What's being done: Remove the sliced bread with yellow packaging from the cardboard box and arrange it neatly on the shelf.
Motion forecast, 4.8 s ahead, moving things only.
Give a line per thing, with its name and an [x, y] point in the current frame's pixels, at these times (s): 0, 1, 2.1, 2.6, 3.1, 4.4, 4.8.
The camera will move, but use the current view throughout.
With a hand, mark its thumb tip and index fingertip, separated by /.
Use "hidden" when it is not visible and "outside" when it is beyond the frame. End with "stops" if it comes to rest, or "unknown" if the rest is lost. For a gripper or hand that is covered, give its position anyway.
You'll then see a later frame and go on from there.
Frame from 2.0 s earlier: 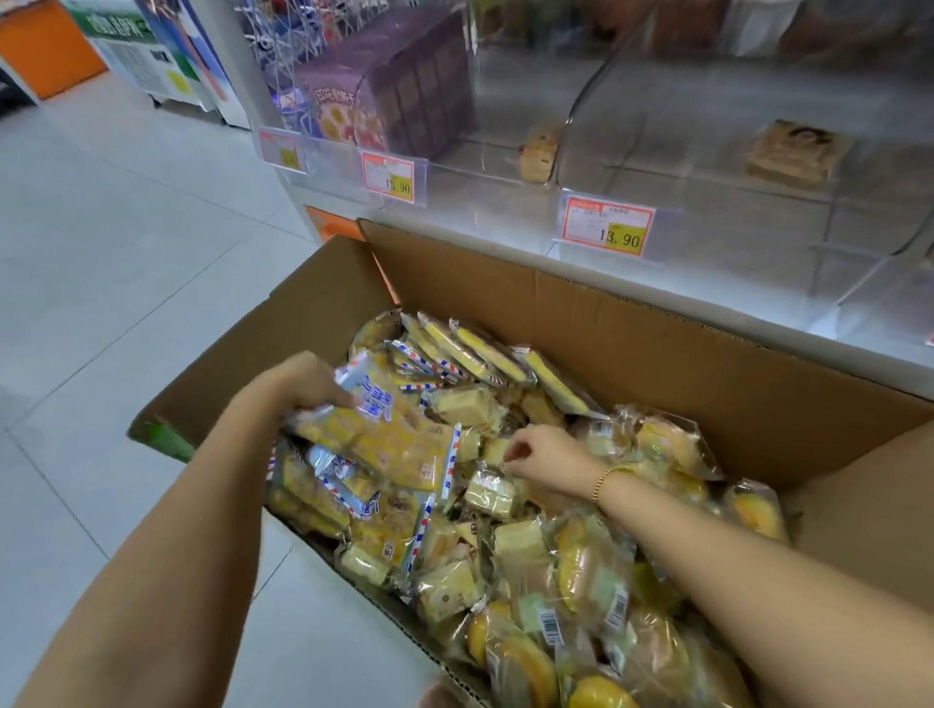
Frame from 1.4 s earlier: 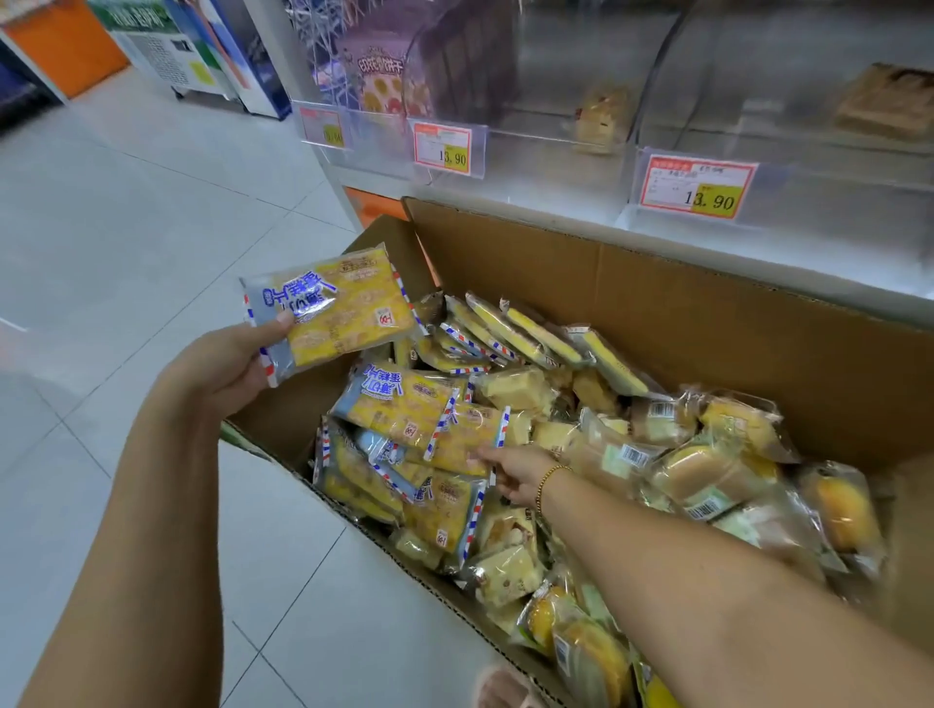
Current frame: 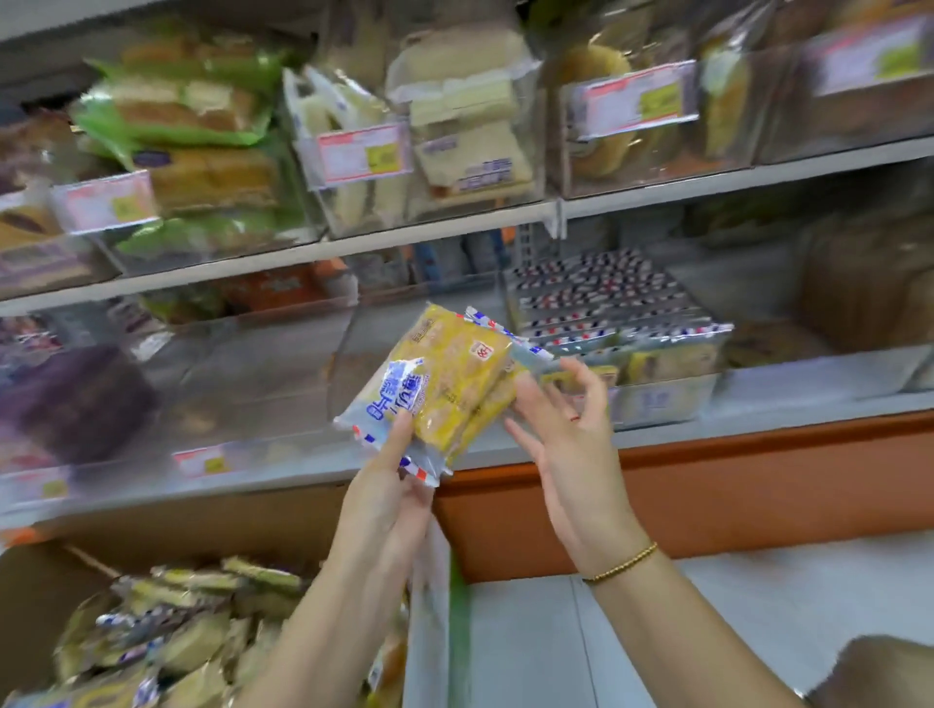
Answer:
yellow sliced bread packet: [426, 382] [753, 350] [748, 359] [759, 346] [783, 331] [825, 320] [814, 326]
yellow sliced bread packet: [489, 397] [646, 349] [656, 341] [661, 348] [677, 348] [679, 380] [660, 381]
left hand: [414, 413]/[427, 397] [683, 365]/[688, 354] [674, 342]/[660, 302] [650, 309]/[676, 290] [677, 319]/[680, 319] [706, 348]/[702, 337] [653, 357]/[643, 343]
right hand: [519, 381]/[547, 356] [783, 355]/[748, 336] [787, 356]/[732, 352] [805, 345]/[747, 336] [811, 321]/[780, 317] [840, 316]/[824, 307] [825, 320]/[814, 311]

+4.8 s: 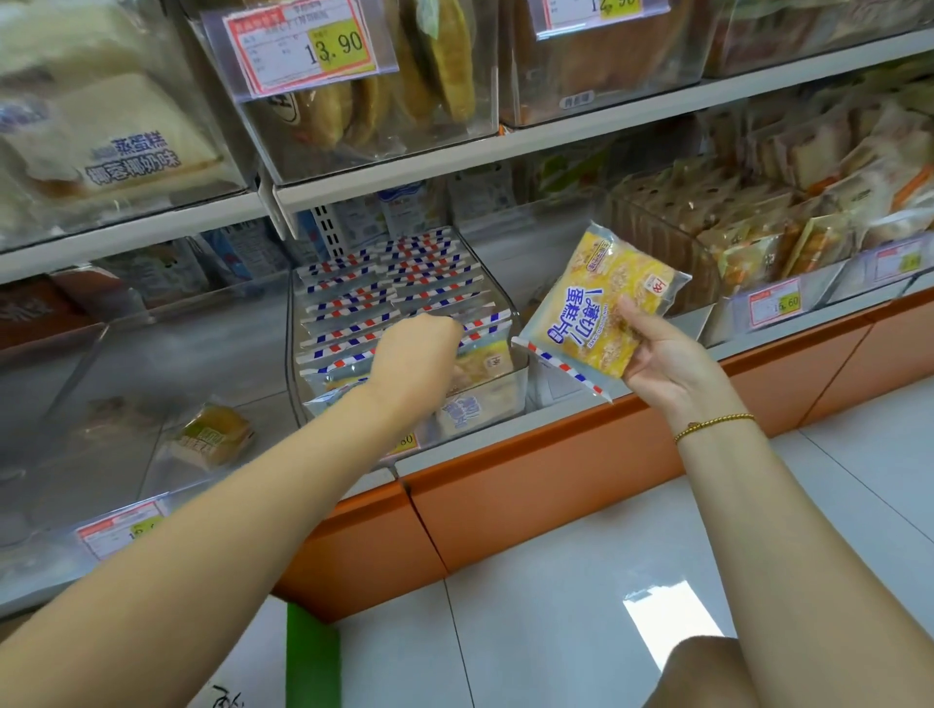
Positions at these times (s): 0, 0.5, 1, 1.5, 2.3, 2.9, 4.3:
yellow sliced bread packet: [603, 308] [566, 309] [548, 311] [497, 307] [580, 286] [512, 239] [511, 249]
yellow sliced bread packet: hidden hidden hidden hidden hidden [565, 298] [532, 256]
left hand: [455, 360]/[443, 346] [476, 358]/[470, 323] [399, 428]/[387, 418] [405, 418]/[391, 412] [395, 381]/[406, 368] [522, 277]/[491, 272] [489, 258]/[482, 257]
right hand: [610, 301]/[602, 291] [573, 302]/[566, 290] [554, 303]/[546, 288] [508, 315]/[501, 294] [594, 271]/[591, 275] [520, 241]/[522, 237] [537, 259]/[549, 260]

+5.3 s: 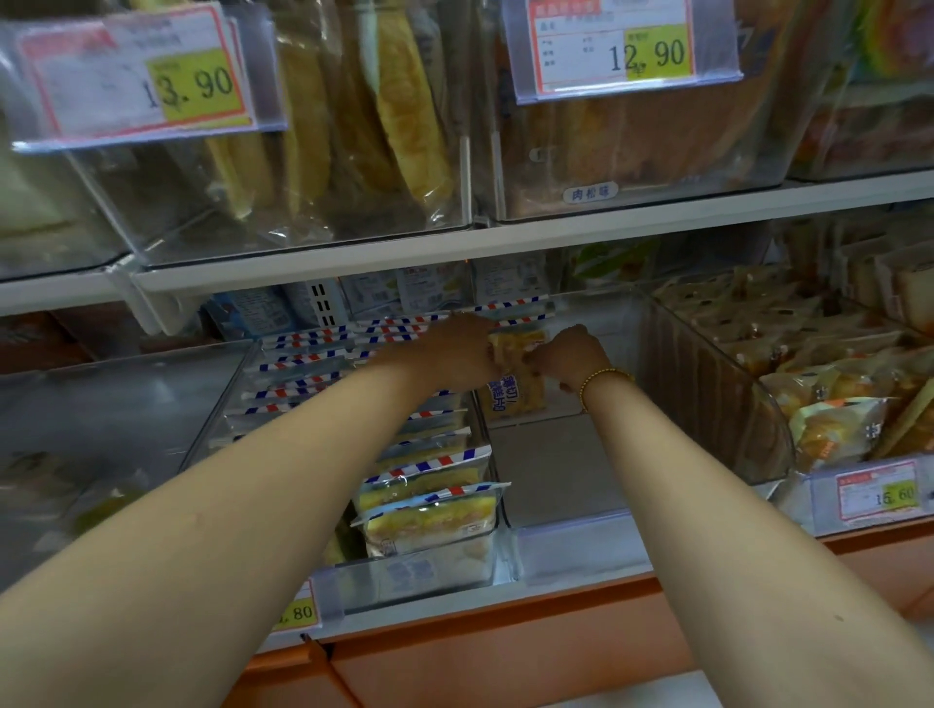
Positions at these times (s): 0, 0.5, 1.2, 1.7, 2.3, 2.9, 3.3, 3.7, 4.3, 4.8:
left hand: [504, 368]/[492, 365] [125, 609]/[37, 661] outside unknown
right hand: [527, 356]/[561, 341] [203, 458]/[325, 519] outside outside outside outside outside outside outside outside

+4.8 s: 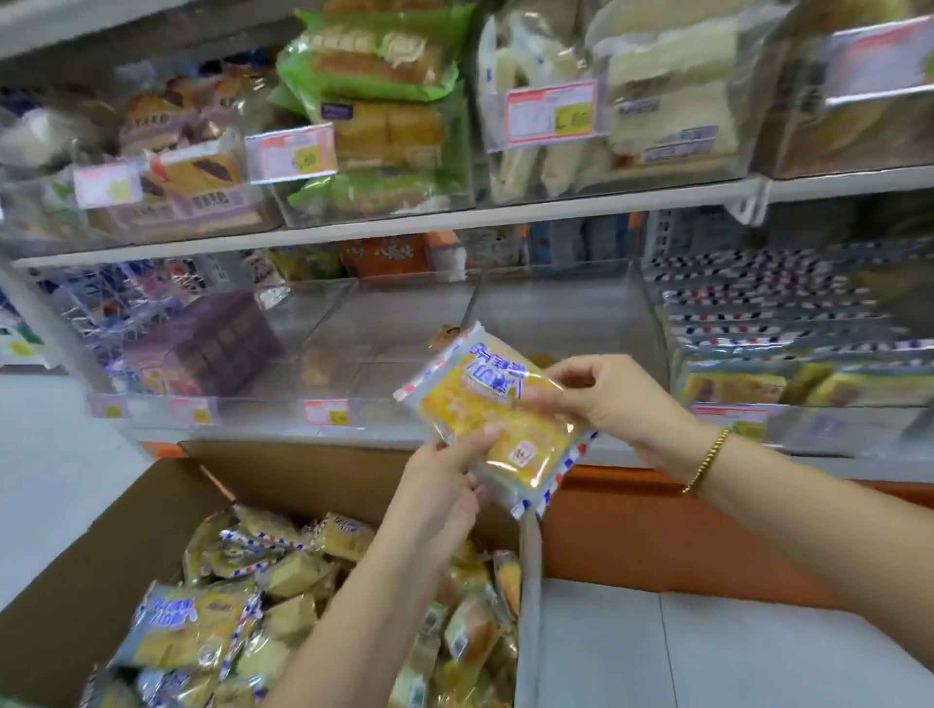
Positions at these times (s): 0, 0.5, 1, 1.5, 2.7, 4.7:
pair of yellow sliced bread packets: [496, 416] [776, 346] outside [903, 316] outside outside
yellow sliced bread packet: [190, 625] hidden hidden hidden hidden [204, 610]
left hand: [502, 431]/[502, 413] [785, 356]/[771, 349] [887, 313]/[867, 302] [841, 334]/[790, 315] [658, 408]/[617, 426] [187, 605]/[194, 617]
right hand: [517, 392]/[528, 393] [868, 354]/[825, 351] outside [903, 287]/[892, 275] [750, 377]/[754, 381] [357, 552]/[362, 554]

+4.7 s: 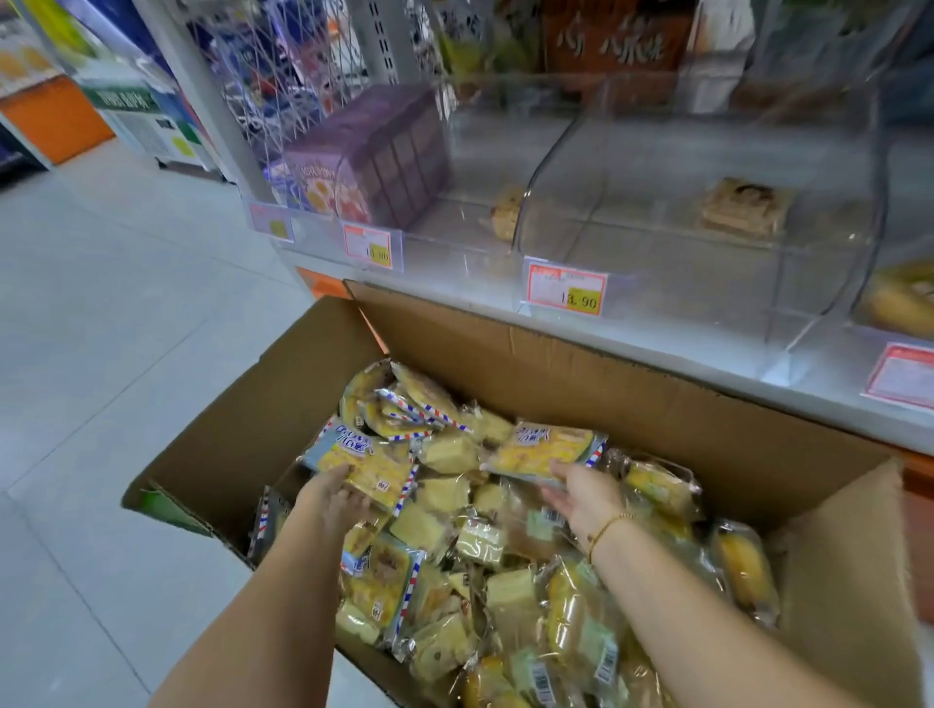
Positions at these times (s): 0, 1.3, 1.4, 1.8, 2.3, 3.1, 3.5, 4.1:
yellow sliced bread packet: [362, 463] outside outside hidden hidden outside outside hidden
yellow sliced bread packet: [544, 453] outside hidden hidden hidden outside outside hidden
right hand: [544, 468]/[547, 469] outside unknown

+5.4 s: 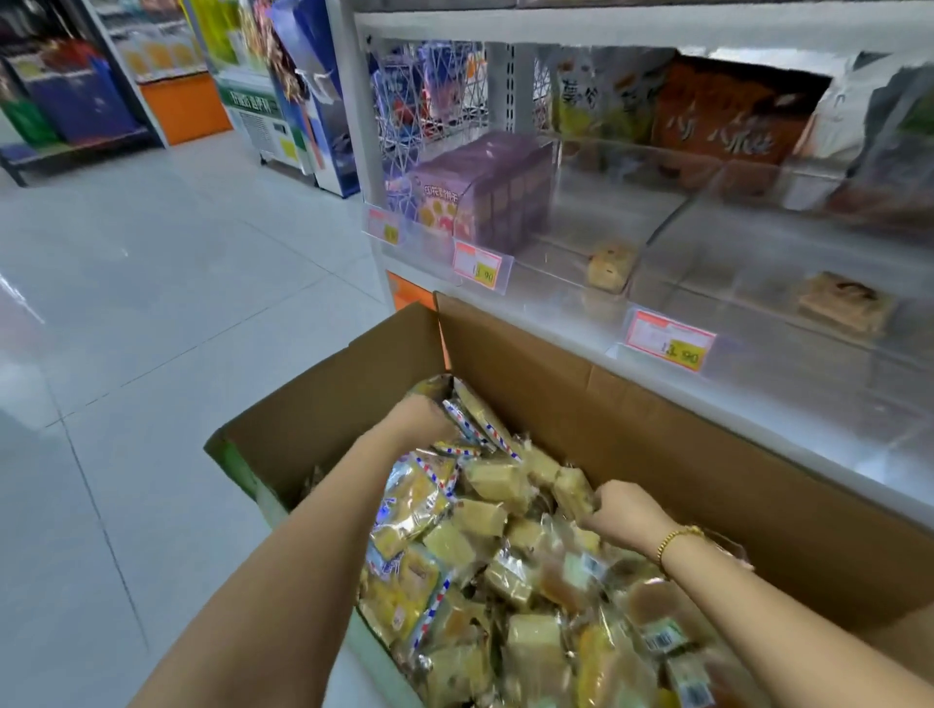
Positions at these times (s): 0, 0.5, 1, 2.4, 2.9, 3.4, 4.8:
yellow sliced bread packet: hidden [455, 421] [442, 422] [536, 511] [864, 681] outside hidden
yellow sliced bread packet: [483, 416] [472, 396] [480, 398] [702, 497] outside hidden hidden
left hand: [444, 427]/[441, 432] [456, 404]/[448, 416] [418, 410]/[417, 414] [515, 527]/[500, 528] outside outside unknown
right hand: [580, 516]/[599, 527] [477, 432]/[490, 425] [479, 424]/[499, 411] [730, 481]/[737, 492] outside unknown

